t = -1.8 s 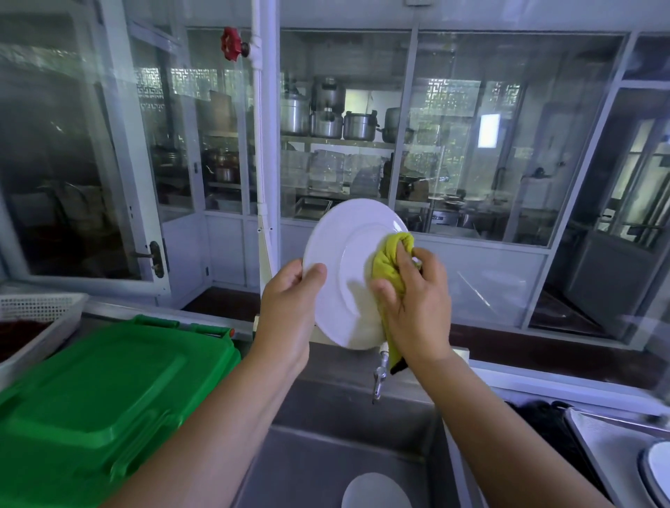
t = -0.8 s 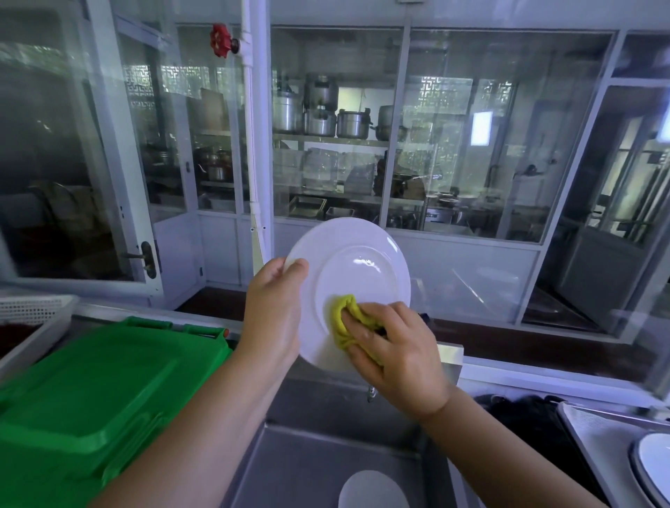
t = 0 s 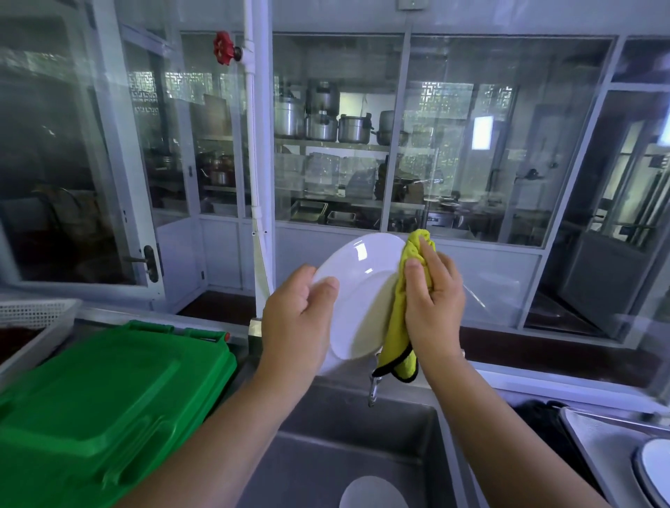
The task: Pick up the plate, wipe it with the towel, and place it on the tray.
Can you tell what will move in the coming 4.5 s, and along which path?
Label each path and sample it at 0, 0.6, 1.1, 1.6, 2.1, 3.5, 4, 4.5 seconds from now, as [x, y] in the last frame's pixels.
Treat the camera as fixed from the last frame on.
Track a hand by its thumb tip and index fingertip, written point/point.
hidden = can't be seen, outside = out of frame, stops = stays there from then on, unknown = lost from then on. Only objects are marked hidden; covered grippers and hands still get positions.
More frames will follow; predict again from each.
white plate: [358, 304] [365, 272] [359, 305] [370, 268] [352, 307] [351, 298] [337, 287] [324, 306]
yellow towel with black trim: [403, 309] [401, 325] [425, 314] [408, 322] [418, 327] [425, 312] [401, 292] [337, 341]
left hand: [329, 278]/[319, 299] [320, 261]/[313, 284] [343, 255]/[317, 288] [331, 240]/[323, 276] [342, 248]/[318, 275] [307, 247]/[320, 267] [283, 244]/[292, 267] [271, 259]/[278, 284]
right hand: [414, 260]/[416, 236] [431, 267]/[428, 253] [412, 263]/[426, 230] [436, 264]/[433, 247] [417, 266]/[429, 244] [418, 255]/[427, 229] [385, 281]/[404, 247] [330, 357]/[331, 322]

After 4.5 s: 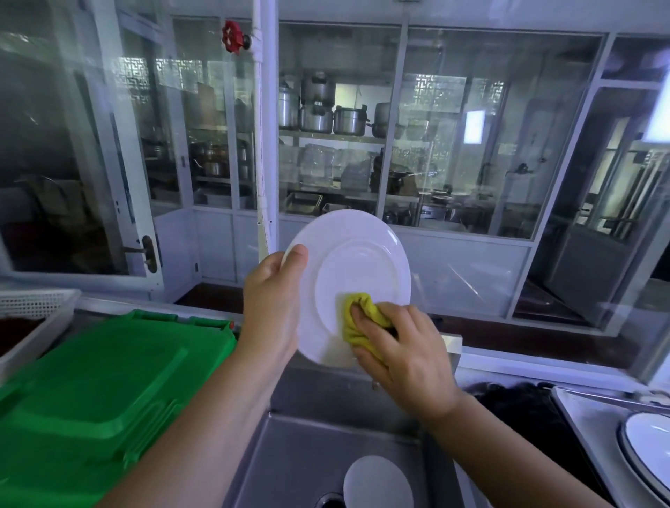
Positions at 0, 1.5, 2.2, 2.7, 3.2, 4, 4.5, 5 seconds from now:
white plate: [348, 288] outside outside outside outside outside outside hidden
yellow towel with black trim: [362, 319] outside outside outside outside outside [519, 455] [420, 436]
left hand: [300, 243]/[307, 266] outside outside outside outside outside [425, 496]/[423, 486] [354, 484]/[348, 483]
right hand: [356, 334]/[356, 302] outside outside outside outside outside [514, 462]/[508, 438] [411, 441]/[416, 420]

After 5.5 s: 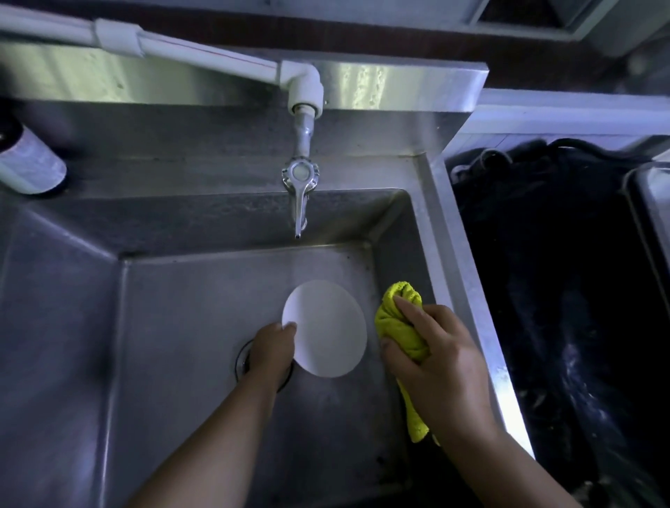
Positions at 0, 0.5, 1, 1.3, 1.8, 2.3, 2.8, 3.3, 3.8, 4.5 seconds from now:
white plate: [325, 328] [248, 364] hidden hidden hidden hidden hidden hidden hidden hidden
yellow towel with black trim: [402, 335] [431, 362] hidden hidden hidden hidden hidden hidden hidden hidden
left hand: [291, 324]/[294, 342] [194, 356]/[193, 376] unknown
right hand: [385, 341]/[394, 298] [407, 369]/[416, 310] unknown

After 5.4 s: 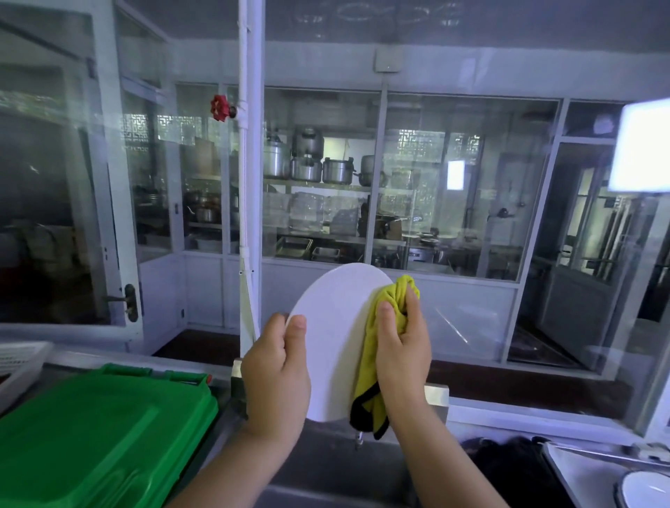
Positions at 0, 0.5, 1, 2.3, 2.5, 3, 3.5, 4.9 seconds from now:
white plate: [343, 342] [350, 367] [366, 337] [357, 346] [359, 334] [350, 335] [334, 327] [335, 399]
yellow towel with black trim: [378, 351] [385, 305] [408, 357] [407, 336] [409, 347] [391, 299] [364, 363] [383, 384]
left hand: [298, 315]/[294, 353] [337, 299]/[302, 325] [317, 309]/[318, 345] [319, 290]/[299, 330] [310, 286]/[304, 326] [299, 291]/[298, 330] [274, 290]/[284, 320] [329, 335]/[295, 373]
right hand: [388, 302]/[406, 281] [369, 311]/[384, 273] [416, 306]/[447, 284] [393, 302]/[416, 268] [401, 311]/[430, 284] [379, 306]/[396, 285] [357, 374]/[360, 347] [354, 349]/[353, 307]

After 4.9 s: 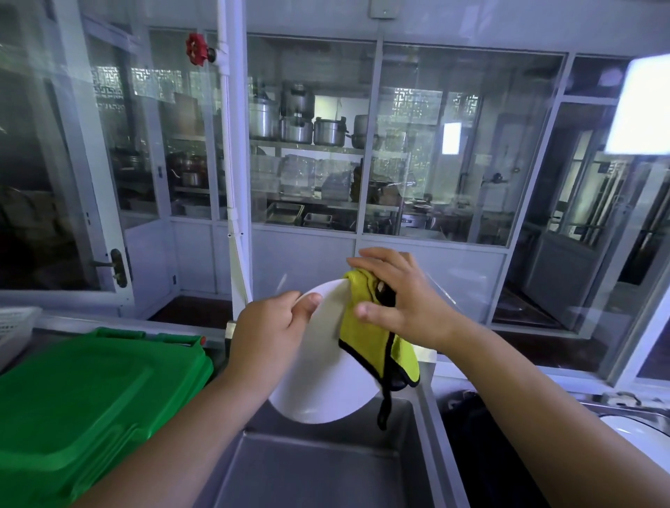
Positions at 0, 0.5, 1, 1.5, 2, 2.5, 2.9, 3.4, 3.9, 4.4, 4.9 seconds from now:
white plate: [327, 352] [336, 342] [348, 309] [352, 325] [357, 306] [355, 295] [372, 301] [338, 309] [353, 302] [340, 303] [342, 302]
yellow towel with black trim: [375, 337] [390, 335] [396, 335] [403, 326] [407, 328] [389, 337] [402, 345] [378, 333] [395, 323] [384, 339] [384, 345]
left hand: [320, 290]/[286, 328] [313, 276]/[285, 318] [300, 285]/[299, 288] [339, 263]/[311, 293] [328, 255]/[325, 242] [301, 245]/[296, 277] [318, 292]/[307, 285] [326, 289]/[327, 292] [314, 288]/[323, 288] [297, 274]/[308, 285] [298, 276]/[307, 281]
right hand: [346, 303]/[345, 262] [349, 293]/[365, 287] [387, 277]/[396, 282] [375, 277]/[388, 276] [389, 274]/[400, 274] [391, 283]/[402, 284] [410, 298]/[418, 302] [363, 341]/[368, 318] [361, 319]/[375, 276] [371, 328]/[371, 293] [357, 345]/[343, 326]

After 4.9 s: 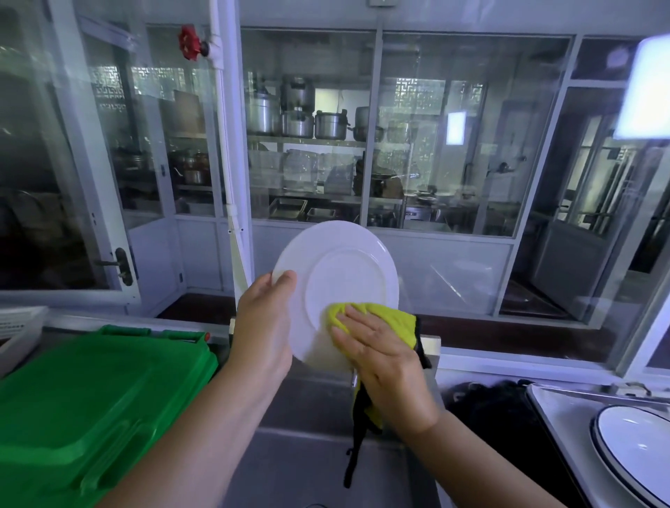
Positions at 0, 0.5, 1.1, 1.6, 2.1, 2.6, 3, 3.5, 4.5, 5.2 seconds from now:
white plate: [336, 295] [336, 329] [352, 305] [379, 280] [422, 330] [473, 345] [535, 399] outside outside outside
yellow towel with black trim: [379, 337] [382, 306] [409, 320] [419, 348] [483, 343] [510, 395] [620, 492] outside outside outside
left hand: [291, 270]/[300, 274] [334, 290]/[333, 309] [325, 264]/[301, 286] [323, 251]/[326, 272] [408, 276]/[398, 293] [434, 303]/[428, 327] [490, 347]/[488, 364] outside outside outside
right hand: [352, 338]/[337, 320] [351, 271]/[349, 236] [399, 258]/[410, 256] [444, 278]/[443, 287] [458, 294]/[476, 283] [534, 342]/[530, 334] [656, 452]/[662, 444] outside outside outside

